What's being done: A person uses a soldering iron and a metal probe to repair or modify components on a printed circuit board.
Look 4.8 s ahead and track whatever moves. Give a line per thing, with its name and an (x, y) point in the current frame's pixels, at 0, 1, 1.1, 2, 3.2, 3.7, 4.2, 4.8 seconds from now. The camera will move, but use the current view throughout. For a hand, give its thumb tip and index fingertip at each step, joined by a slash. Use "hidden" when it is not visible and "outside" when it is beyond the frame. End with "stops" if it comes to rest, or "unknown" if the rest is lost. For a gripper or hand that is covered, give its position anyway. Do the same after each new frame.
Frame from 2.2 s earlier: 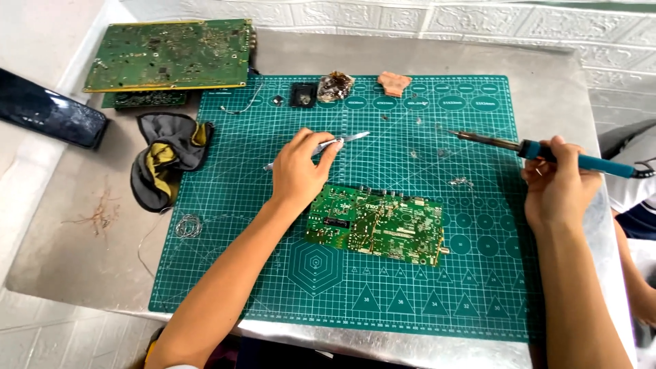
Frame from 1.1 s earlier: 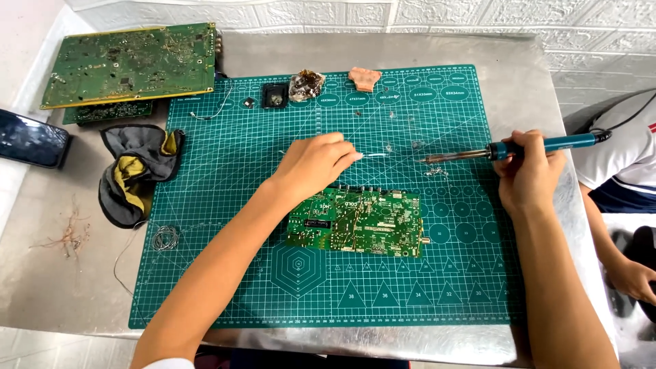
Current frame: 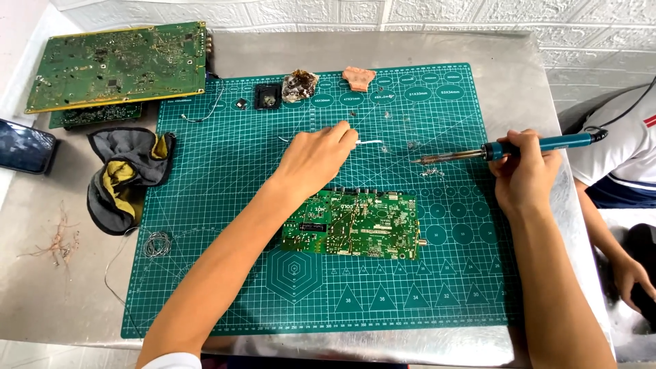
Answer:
metal tweezers probe: (332, 141) (334, 153) stops
left hand: (330, 143)/(341, 145) (350, 159)/(345, 161) (350, 159)/(344, 163) (347, 160)/(341, 165) (348, 159)/(337, 165) (350, 160)/(339, 163) stops

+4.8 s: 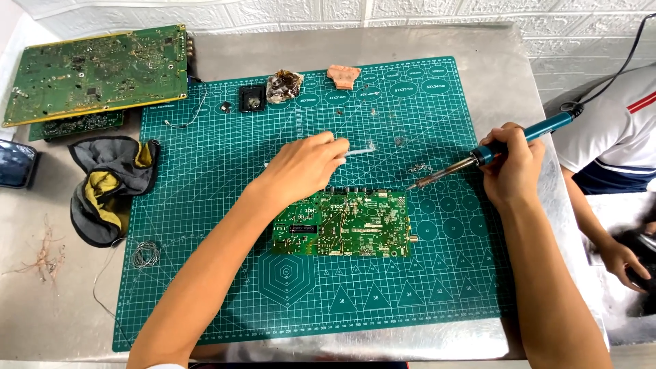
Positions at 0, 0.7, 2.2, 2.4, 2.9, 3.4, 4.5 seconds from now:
left hand: (339, 160)/(330, 165) (340, 158)/(332, 161) (347, 149)/(356, 138) (349, 152)/(357, 146) (347, 156)/(355, 152) stops

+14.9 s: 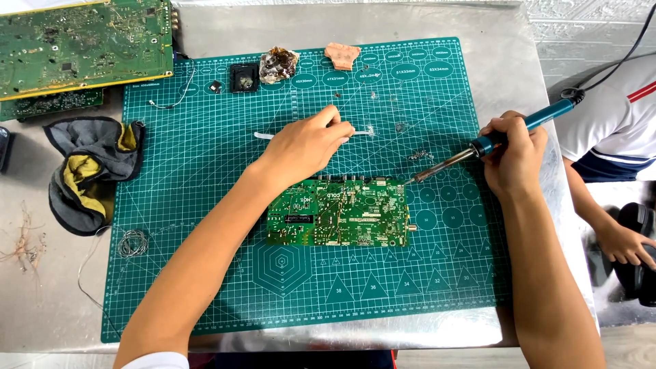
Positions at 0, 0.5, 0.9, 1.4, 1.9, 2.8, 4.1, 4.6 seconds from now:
right hand: (497, 120)/(503, 139) (491, 121)/(495, 138) (491, 126)/(497, 143) (487, 127)/(493, 143) (485, 128)/(489, 143) (490, 124)/(494, 141) (491, 123)/(492, 138) (490, 125)/(492, 135)

